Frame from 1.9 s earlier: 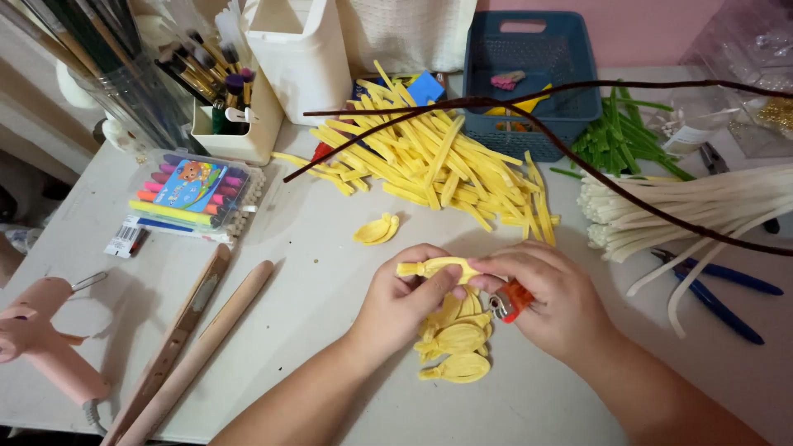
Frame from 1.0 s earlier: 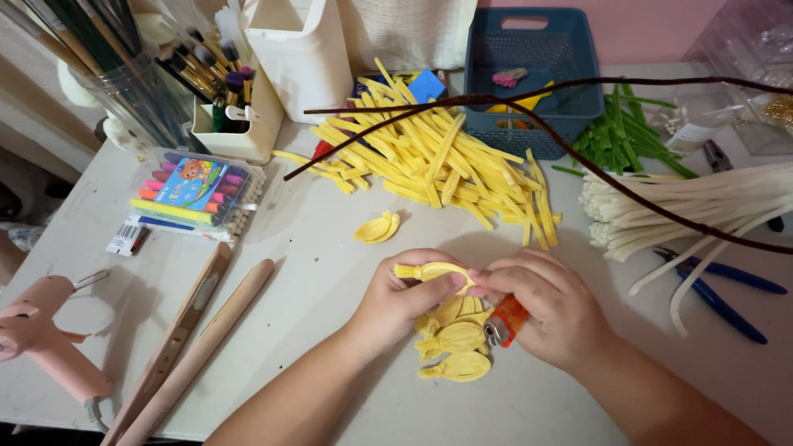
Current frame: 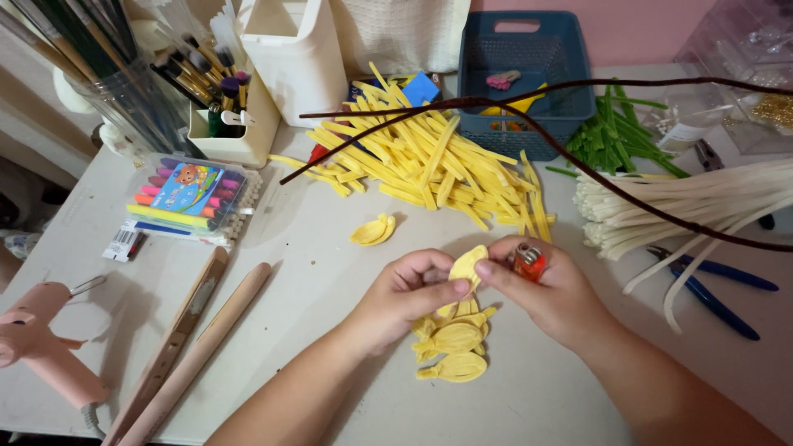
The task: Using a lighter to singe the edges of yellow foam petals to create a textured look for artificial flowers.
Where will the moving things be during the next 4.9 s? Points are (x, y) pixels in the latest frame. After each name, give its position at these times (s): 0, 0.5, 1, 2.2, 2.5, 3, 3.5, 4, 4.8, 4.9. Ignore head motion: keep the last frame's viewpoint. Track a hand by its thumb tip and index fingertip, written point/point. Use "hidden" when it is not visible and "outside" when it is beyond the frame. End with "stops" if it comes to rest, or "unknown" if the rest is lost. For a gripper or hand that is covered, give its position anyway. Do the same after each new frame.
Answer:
yellow petal: (466, 269) (470, 273) (467, 277) (464, 292) (463, 286) (467, 293) (475, 284) (470, 275) stops
red-orange lighter: (529, 261) (511, 278) (514, 270) (501, 294) (504, 284) (506, 297) (518, 268) (513, 262) (505, 262) (504, 263)
left hand: (471, 290)/(467, 276) (469, 296)/(466, 283) (465, 292)/(463, 285) (463, 301)/(457, 305) (470, 310)/(465, 304) (468, 318)/(469, 319) (476, 311)/(473, 301) (471, 302)/(468, 291) (468, 301)/(464, 295) (473, 305)/(466, 299)
right hand: (481, 267)/(482, 258) (479, 280)/(484, 272) (478, 277)/(483, 292) (472, 295)/(474, 299) (474, 287)/(473, 292) (474, 295)/(475, 305) (487, 273)/(484, 284) (481, 282)/(480, 279) (483, 278)/(485, 296) (483, 283)/(491, 302)

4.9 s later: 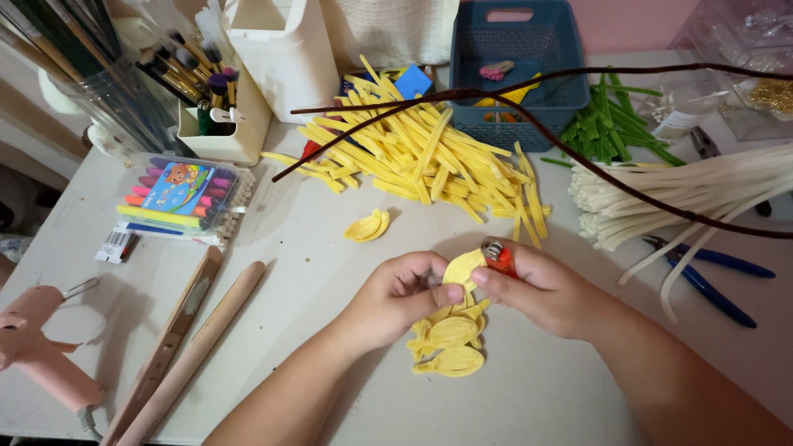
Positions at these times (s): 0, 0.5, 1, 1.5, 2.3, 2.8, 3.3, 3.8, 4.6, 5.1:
yellow petal: (462, 271) (463, 274) (466, 276) (468, 273) (472, 251) (470, 245) (470, 247) (468, 247) (468, 247) (469, 240)
red-orange lighter: (498, 256) (514, 248) (519, 249) (533, 240) (523, 217) (518, 245) (513, 250) (506, 254) (508, 249) (519, 243)
left hand: (467, 299)/(461, 294) (462, 298)/(458, 295) (462, 300)/(458, 298) (438, 266)/(466, 281) (449, 271)/(453, 259) (438, 265)/(439, 255) (436, 264)/(437, 257) (434, 263)/(435, 258) (436, 261)/(436, 257) (437, 267)/(431, 254)
right hand: (478, 277)/(486, 296) (490, 264)/(481, 270) (497, 253)/(484, 263) (503, 256)/(494, 261) (522, 222)/(504, 210) (520, 226)/(513, 259) (524, 230)/(508, 268) (520, 236)/(506, 266) (525, 232)/(506, 262) (541, 225)/(513, 260)

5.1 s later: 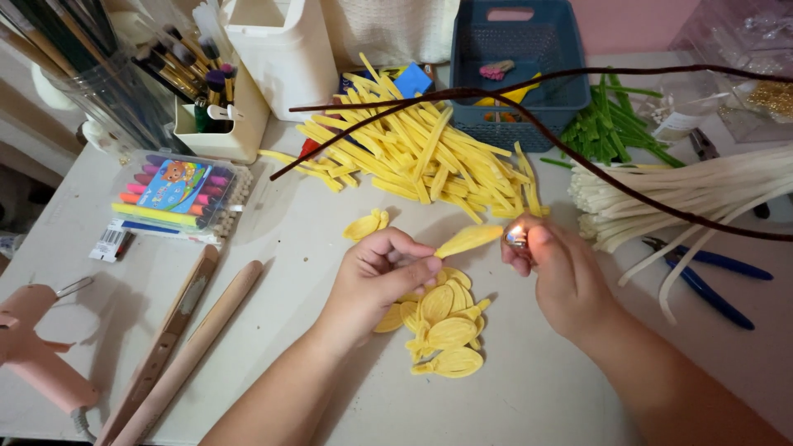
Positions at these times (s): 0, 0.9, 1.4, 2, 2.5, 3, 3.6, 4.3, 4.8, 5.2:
yellow petal: (470, 239) (471, 241) (470, 241) (471, 241) (472, 241) (466, 238) (467, 245) (466, 243) (456, 223) (469, 234)
red-orange lighter: (519, 243) (503, 253) (505, 250) (491, 263) (504, 249) (488, 263) (503, 266) (507, 274) (525, 247) (496, 280)
right hand: (542, 225)/(513, 260) (519, 236)/(497, 276) (526, 236)/(504, 271) (509, 247)/(489, 285) (527, 236)/(504, 271) (502, 248)/(488, 288) (507, 242)/(490, 286) (502, 248)/(493, 291) (534, 218)/(507, 263) (488, 247)/(476, 296)

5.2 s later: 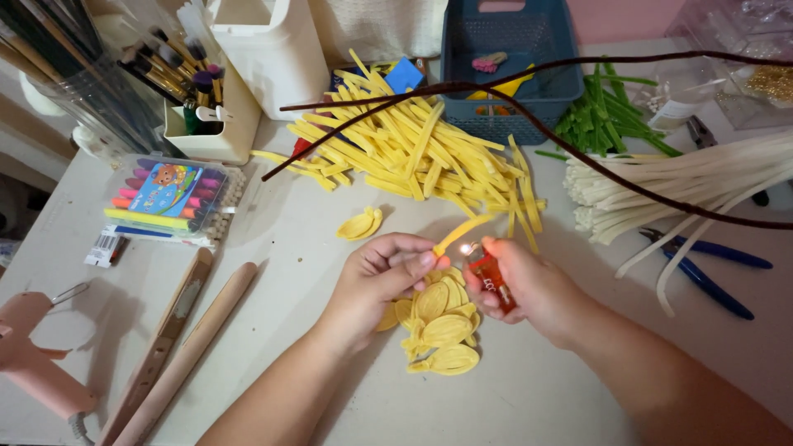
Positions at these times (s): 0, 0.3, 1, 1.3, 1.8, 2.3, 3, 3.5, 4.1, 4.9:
yellow petal: (461, 230) (465, 233) (463, 232) (462, 223) (465, 227) (461, 229) (460, 230) (453, 226) (465, 246) (451, 272)
red-orange lighter: (489, 276) (489, 271) (487, 269) (514, 247) (497, 261) (509, 252) (511, 251) (494, 244) (527, 230) (492, 256)
left hand: (436, 258)/(435, 247) (441, 259)/(440, 244) (439, 256)/(440, 245) (429, 252)/(434, 243) (432, 255)/(437, 246) (435, 256)/(432, 237) (435, 257)/(430, 239) (423, 243)/(425, 234) (438, 267)/(447, 253) (452, 284)/(444, 275)
right hand: (481, 243)/(470, 292) (493, 235)/(473, 280) (489, 233)/(471, 277) (521, 209)/(494, 253) (503, 227)/(480, 271) (516, 221)/(492, 267) (517, 222)/(495, 267) (475, 263)/(475, 271) (482, 240)/(485, 221) (464, 279)/(466, 267)

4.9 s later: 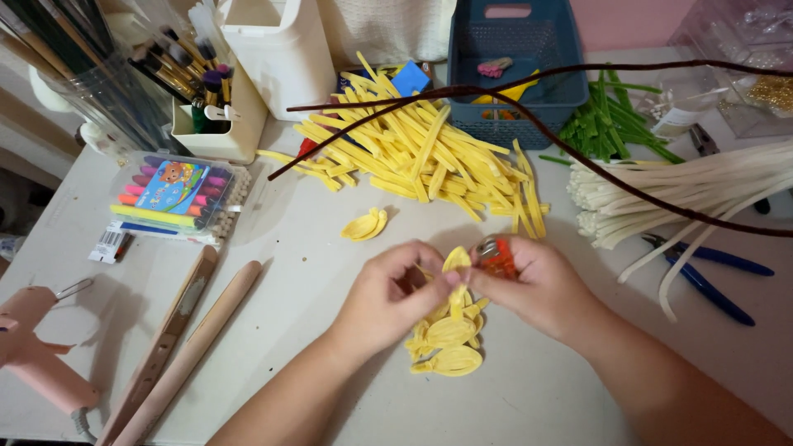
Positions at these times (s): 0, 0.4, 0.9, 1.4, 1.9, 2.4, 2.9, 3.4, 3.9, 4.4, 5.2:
yellow petal: (456, 273) (448, 278) (451, 282) (449, 278) (465, 256) (463, 258) (461, 261) (461, 260) (467, 265) (449, 265) (438, 267)
red-orange lighter: (497, 258) (494, 259) (494, 261) (495, 257) (507, 250) (503, 260) (490, 271) (496, 266) (520, 248) (501, 258) (484, 262)
left hand: (457, 285)/(449, 275) (446, 267)/(444, 263) (447, 272)/(449, 264) (441, 268)/(444, 255) (461, 290)/(457, 307) (450, 288)/(448, 305) (444, 291)/(453, 304) (444, 290)/(452, 301) (452, 295)/(451, 310) (447, 277)/(450, 280) (444, 284)/(429, 296)
right hand: (469, 280)/(471, 268) (461, 283)/(455, 255) (466, 280)/(465, 265) (461, 277)/(462, 260) (516, 225)/(492, 264) (506, 240)/(497, 280) (504, 253)/(492, 291) (506, 257)/(482, 285) (480, 270)/(480, 238) (468, 273)/(470, 259) (457, 286)/(452, 276)

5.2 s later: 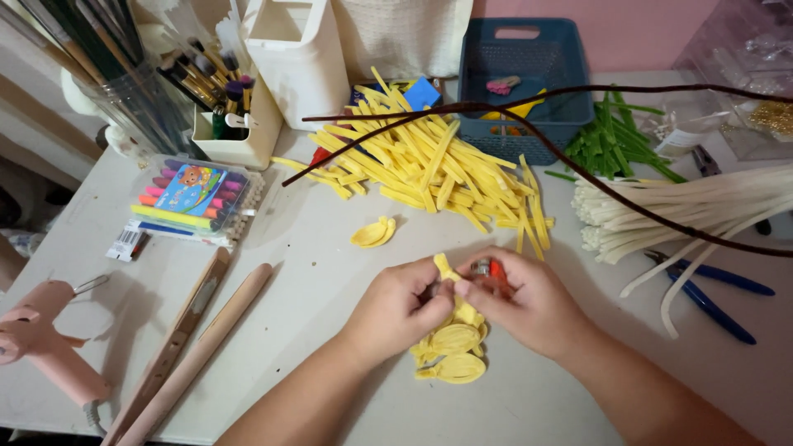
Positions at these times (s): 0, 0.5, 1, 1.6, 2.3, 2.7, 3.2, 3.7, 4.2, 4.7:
yellow petal: (447, 275) (458, 274) (453, 278) (449, 284) (459, 295) (462, 294) (468, 284) (467, 295) (454, 277) (457, 275)
red-orange lighter: (492, 271) (510, 254) (497, 274) (493, 283) (489, 290) (484, 295) (513, 279) (525, 289) (524, 281) (514, 276)
left hand: (453, 291)/(437, 302) (464, 290)/(473, 297) (455, 289)/(446, 303) (458, 296)/(449, 297) (464, 314)/(448, 307) (465, 321)/(457, 301) (448, 266)/(479, 275) (467, 306)/(470, 298) (456, 288)/(455, 272) (453, 277)/(450, 265)
right hand: (465, 293)/(460, 284) (489, 270)/(487, 255) (481, 284)/(478, 272) (480, 293)/(477, 278) (481, 298)/(492, 287) (483, 293)/(493, 283) (494, 275)/(480, 251) (480, 283)/(477, 263) (480, 285)/(478, 273) (470, 283)/(472, 275)

